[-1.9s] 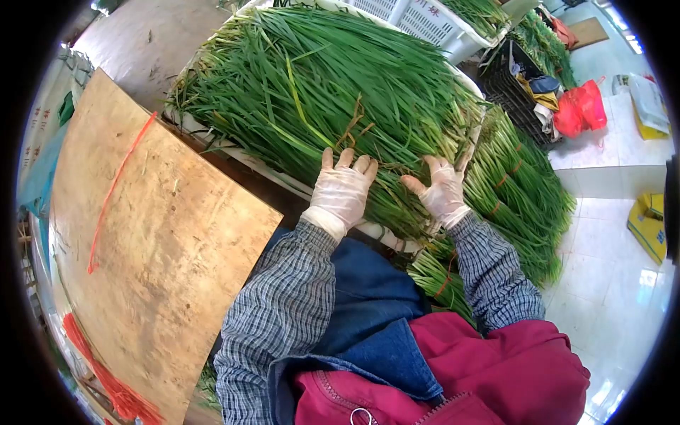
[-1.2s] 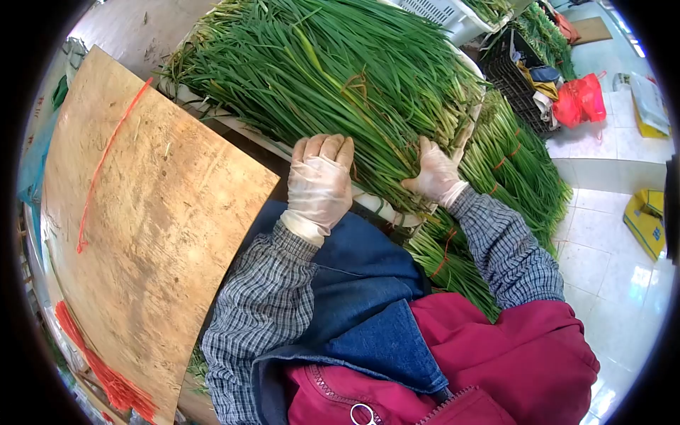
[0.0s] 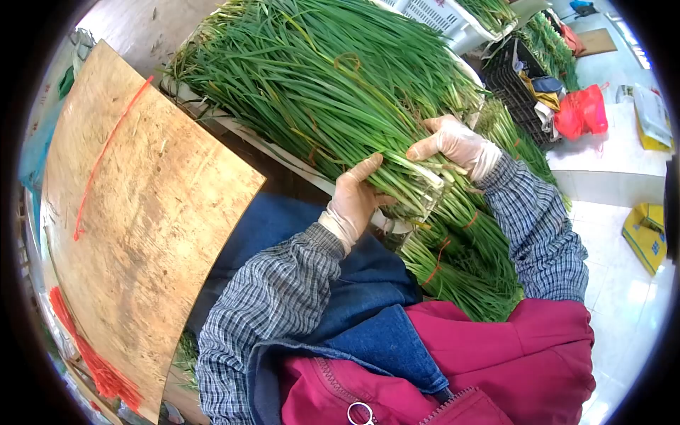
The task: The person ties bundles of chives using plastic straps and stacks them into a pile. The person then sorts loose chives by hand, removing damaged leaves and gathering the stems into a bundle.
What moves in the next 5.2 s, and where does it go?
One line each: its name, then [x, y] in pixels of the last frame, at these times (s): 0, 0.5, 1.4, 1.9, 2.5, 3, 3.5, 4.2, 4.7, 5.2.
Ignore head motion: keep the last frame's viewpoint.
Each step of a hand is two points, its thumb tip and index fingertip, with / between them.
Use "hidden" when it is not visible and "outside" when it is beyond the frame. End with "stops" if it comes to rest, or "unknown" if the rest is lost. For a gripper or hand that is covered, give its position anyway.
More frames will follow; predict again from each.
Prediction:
bunch of green chives: [356, 122] [353, 119] [347, 110] [522, 56] hidden [166, 399] [170, 396] hidden hidden hidden
left hand: [376, 154]/[389, 153] [380, 150]/[390, 150] [379, 139]/[399, 145] [595, 201]/[595, 163] unknown
right hand: [411, 154]/[400, 137] [408, 132]/[403, 141] [404, 159]/[395, 136] [593, 277]/[585, 134] unknown

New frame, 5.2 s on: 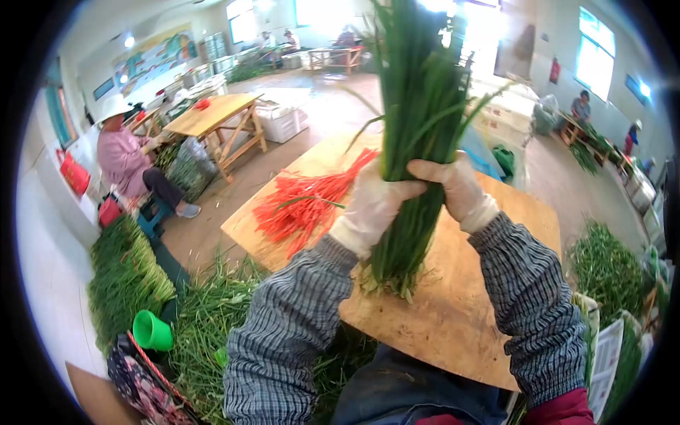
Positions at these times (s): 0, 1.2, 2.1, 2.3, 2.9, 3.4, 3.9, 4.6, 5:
bunch of green chives: [420, 133] [423, 147] [421, 182] [409, 190] [394, 199] [421, 208] [424, 223] [482, 201] [493, 214]
left hand: [421, 189]/[420, 160] [415, 171]/[397, 146] [297, 385]/[289, 375] [288, 399]/[283, 380] [292, 377]/[288, 363] [302, 339]/[304, 330] [322, 201]/[327, 175] [414, 229]/[416, 226] [414, 286]/[416, 245]
right hand: [414, 165]/[407, 150] [405, 77]/[403, 82] [430, 66]/[429, 68] [415, 79]/[415, 79] [394, 56]/[394, 56] [447, 83]/[435, 87] [477, 119]/[464, 110] [528, 106]/[521, 103] [551, 128]/[547, 127]

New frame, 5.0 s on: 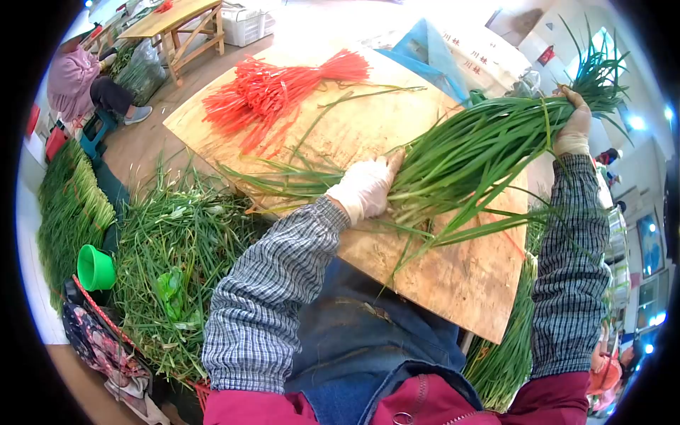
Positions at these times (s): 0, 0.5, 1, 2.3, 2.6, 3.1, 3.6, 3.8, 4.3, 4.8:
bunch of green chives: [483, 143] [364, 160] [407, 123] [413, 130] [416, 135] [416, 141] [416, 146] [402, 178] [366, 167] [345, 167]
small handful of loose chive leaves: hidden hidden hidden [147, 248] [68, 199] [318, 117] [298, 153] stops
left hand: [389, 201]/[397, 154] [230, 275]/[235, 253] [156, 330]/[145, 325] [167, 290]/[183, 293] [100, 238]/[119, 243] [298, 92]/[280, 77] [298, 190]/[296, 174] [275, 222]/[282, 218] [181, 290]/[191, 300] [350, 275]/[347, 252]
right hand: [565, 87]/[560, 85] [460, 36]/[446, 36] [503, 56]/[491, 55] [508, 59]/[499, 57] [515, 66]/[503, 62] [518, 79]/[508, 75] [529, 70]/[515, 64] [507, 54]/[495, 60] [456, 68]/[459, 65] [451, 72]/[450, 68]

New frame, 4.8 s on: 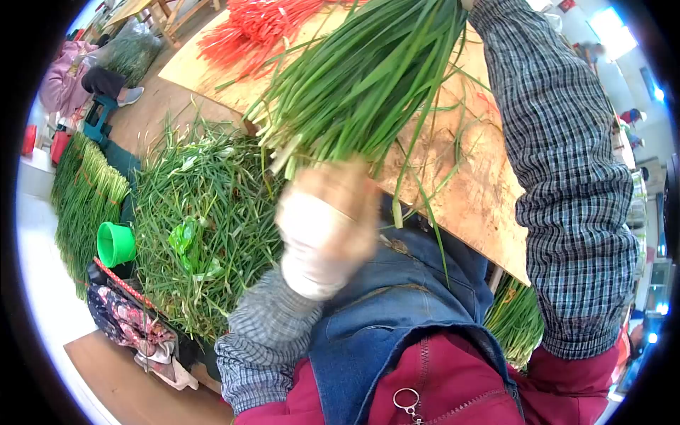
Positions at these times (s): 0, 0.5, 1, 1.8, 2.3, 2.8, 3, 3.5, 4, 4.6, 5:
bunch of green chives: [356, 80] [361, 81] [324, 78] [358, 88] [365, 97] [360, 95] [358, 97] [363, 101] [367, 101] stops
left hand: [365, 188]/[358, 156] [446, 126]/[428, 102] [280, 239]/[282, 232] [286, 179]/[295, 156] [270, 210]/[258, 177] [271, 179]/[278, 179] [265, 180]/[269, 178] [212, 250]/[197, 236] [275, 161]/[276, 154] [168, 261]/[172, 256] [263, 190]/[246, 168]
right hand: outside outside outside [454, 20]/[447, 6] [457, 23]/[454, 18] [467, 0]/[463, 2] [464, 3]/[461, 11] [461, 2]/[454, 6] outside/[456, 5] [461, 5]/[457, 11] [462, 6]/[458, 11]

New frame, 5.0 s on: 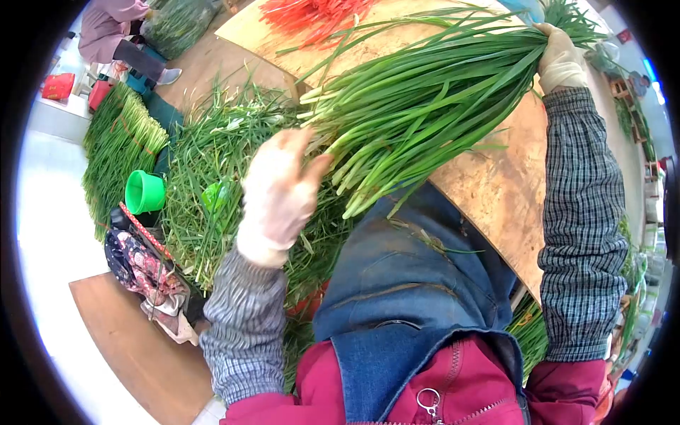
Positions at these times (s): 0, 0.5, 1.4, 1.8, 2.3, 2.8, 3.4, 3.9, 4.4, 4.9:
bunch of green chives: [430, 98] [432, 98] [425, 111] [431, 106] [421, 112] [429, 122] [427, 125] [436, 128] [447, 128] [443, 131]
left hand: [319, 162]/[306, 137] [334, 127]/[328, 120] [186, 223]/[182, 218] [347, 145]/[343, 131] [207, 237]/[204, 232] [322, 160]/[325, 157] [295, 193]/[287, 170] [231, 200]/[226, 207] [357, 102]/[347, 105] [226, 113]/[227, 103]
right hand: [534, 21]/[529, 24] [532, 22]/[527, 26] [530, 35]/[522, 36] [538, 37]/[529, 38] [531, 37]/[522, 37] [538, 57]/[529, 55] [532, 63]/[526, 64] [539, 63]/[533, 64] [552, 48]/[539, 41] [544, 34]/[531, 28]

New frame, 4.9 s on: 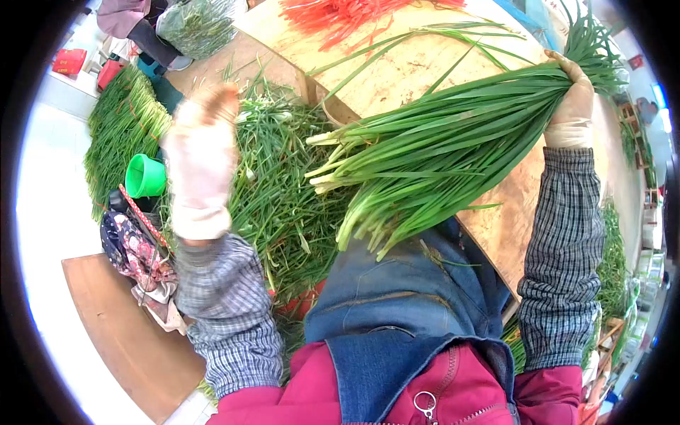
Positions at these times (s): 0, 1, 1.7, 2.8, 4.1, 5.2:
left hand: [240, 105]/[242, 94] [192, 209]/[189, 203] [330, 132]/[326, 125] [336, 151]/[335, 145] [265, 191]/[259, 184] [365, 161]/[366, 156]
right hand: [559, 57]/[547, 49] [556, 71]/[547, 65] [555, 74]/[546, 69] [553, 87]/[547, 88] [546, 87]/[541, 88] [562, 83]/[555, 80]

